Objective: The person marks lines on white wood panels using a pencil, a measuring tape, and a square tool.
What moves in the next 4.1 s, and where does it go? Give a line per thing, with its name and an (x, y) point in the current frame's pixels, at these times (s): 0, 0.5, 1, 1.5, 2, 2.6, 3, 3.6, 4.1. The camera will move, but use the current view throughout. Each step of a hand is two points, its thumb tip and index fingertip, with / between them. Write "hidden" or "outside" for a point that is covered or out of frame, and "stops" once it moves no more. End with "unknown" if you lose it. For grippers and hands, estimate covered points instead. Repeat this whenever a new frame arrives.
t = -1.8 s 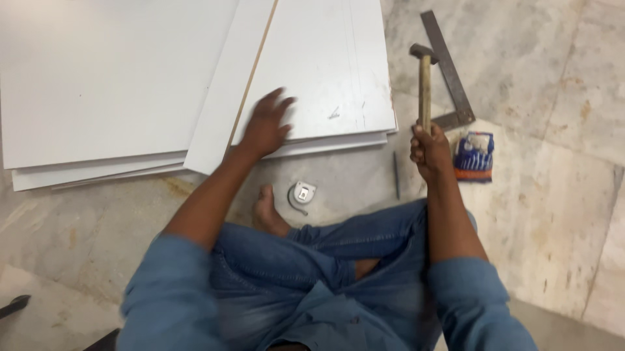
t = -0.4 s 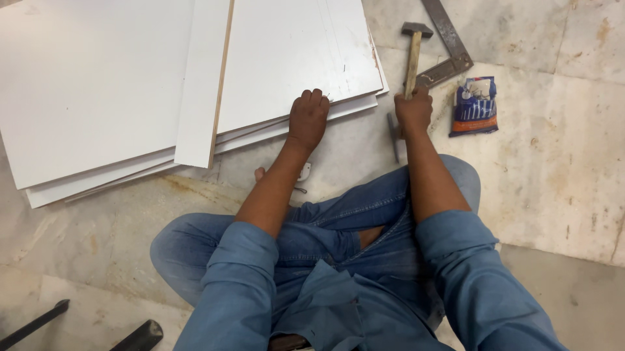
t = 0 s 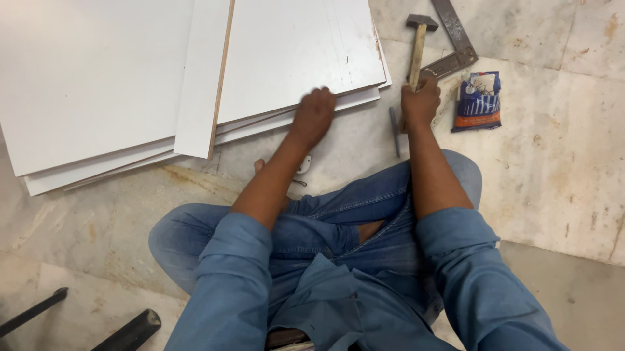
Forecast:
wooden-handled hammer: (417, 57) (404, 79) stops
large white wood panel: (171, 68) (172, 71) (172, 72) (222, 54) (275, 33) (308, 24) (321, 29) (324, 23) (310, 27)
narrow white wood strip: (203, 70) (203, 70) (203, 70) (203, 70) (203, 70) (203, 70) (203, 70) (366, 12) (215, 88)
left hand: (327, 108)/(328, 107) (341, 144)/(335, 140) (161, 123)/(127, 138) (232, 101)/(199, 98) (161, 103)/(109, 111) (182, 101)/(130, 111) (215, 92)/(165, 93) (205, 101)/(188, 93) (204, 84)/(166, 85)
right hand: (406, 87)/(422, 82) (381, 86)/(377, 88) (370, 77)/(376, 80) (440, 46)/(437, 54) (475, 25)/(468, 31) (505, 27)/(502, 22) (509, 35)/(528, 30) (355, 74)/(387, 43) (213, 148)/(224, 111)

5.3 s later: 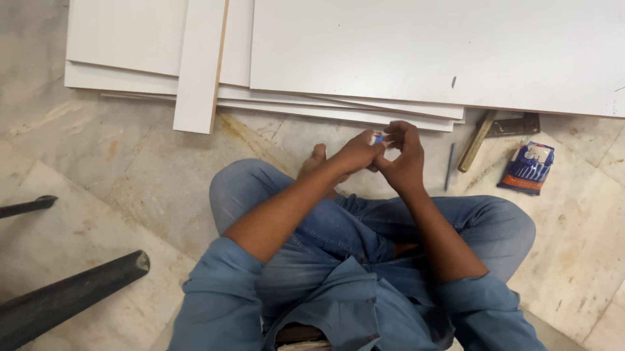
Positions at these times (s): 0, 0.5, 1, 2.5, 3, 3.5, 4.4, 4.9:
blue and silver tape measure: (378, 139) (383, 129) (430, 90) (424, 91) stops
left hand: (385, 143)/(382, 140) (370, 120)/(355, 124) (254, 62)/(238, 63) (249, 76)/(240, 80) (250, 80)/(239, 83) (248, 80)/(238, 82) (376, 139)/(385, 106) (378, 138)/(392, 95)
right hand: (369, 154)/(390, 127) (378, 137)/(378, 125) (417, 84)/(423, 88) (415, 88)/(425, 91) (415, 88)/(425, 92) (415, 88)/(424, 92) stops

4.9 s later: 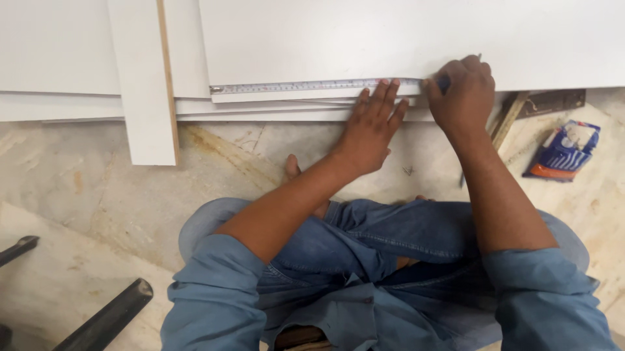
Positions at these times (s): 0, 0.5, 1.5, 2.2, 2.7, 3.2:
blue and silver tape measure: (441, 84) (431, 97) (444, 92) (436, 98) (426, 92) (418, 90)
gray-blue pencil: (462, 177) (462, 177) (467, 157) (473, 86) (447, 80) (432, 80)
left hand: (387, 149)/(404, 97) (381, 145)/(396, 107) (394, 147)/(404, 109) (387, 148)/(401, 113) (382, 139)/(399, 111) (387, 121)/(404, 95)
right hand: (428, 81)/(441, 83) (455, 184)/(460, 176) (466, 141)/(474, 144) (486, 72)/(460, 68) (425, 82)/(429, 72) (420, 78)/(420, 81)

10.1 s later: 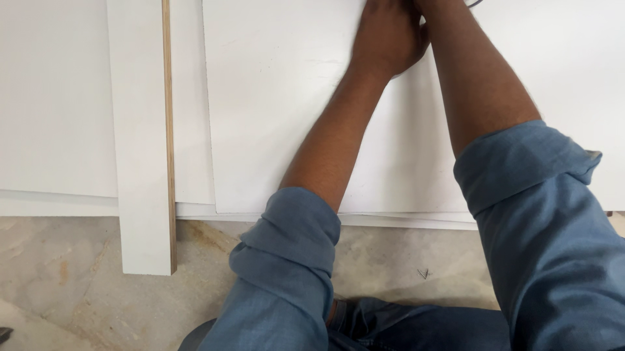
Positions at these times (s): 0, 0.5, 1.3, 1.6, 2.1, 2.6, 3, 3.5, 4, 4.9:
narrow white wood strip: (140, 112) (140, 112) (140, 112) (140, 112) (126, 92) (119, 116) (90, 119) (272, 66) (294, 86) (312, 102)
blue and silver tape measure: hidden outside (403, 266) hidden hidden hidden (404, 242) stops
gray-blue pencil: hidden outside (415, 177) (410, 243) (403, 233) (401, 254) outside (421, 272) (384, 240) (443, 204)
left hand: (427, 23)/(415, 21) (424, 16)/outside (395, 318)/outside outside (182, 198)/(111, 174) (165, 199)/(128, 196) (144, 217)/(149, 204) (307, 148)/(240, 135) (310, 120)/(257, 74) (261, 142)/(218, 123)

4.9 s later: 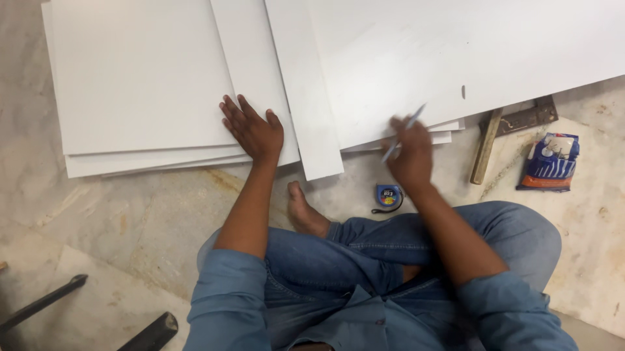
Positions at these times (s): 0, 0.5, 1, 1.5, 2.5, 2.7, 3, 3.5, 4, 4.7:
narrow white wood strip: (303, 78) (299, 82) (306, 88) (305, 91) (308, 90) (307, 94) (307, 96) stops
gray-blue pencil: (403, 134) (355, 153) (360, 150) (360, 153) (363, 150) stops
left hand: (269, 112)/(238, 95) (301, 72)/(279, 41) (320, 68)/(282, 37) (319, 68)/(281, 37) (311, 42)/(278, 5) (309, 45)/(276, 10) (309, 45)/(277, 10) (310, 45)/(278, 13) (311, 40)/(282, 23) (315, 37)/(286, 30)
right hand: (381, 148)/(390, 123) (341, 176)/(341, 140) (349, 166)/(348, 136) (350, 170)/(348, 139) (351, 173)/(350, 141) (349, 173)/(349, 141) (346, 172)/(349, 140) (347, 172)/(349, 140) (347, 172)/(351, 146) (350, 173)/(353, 146)

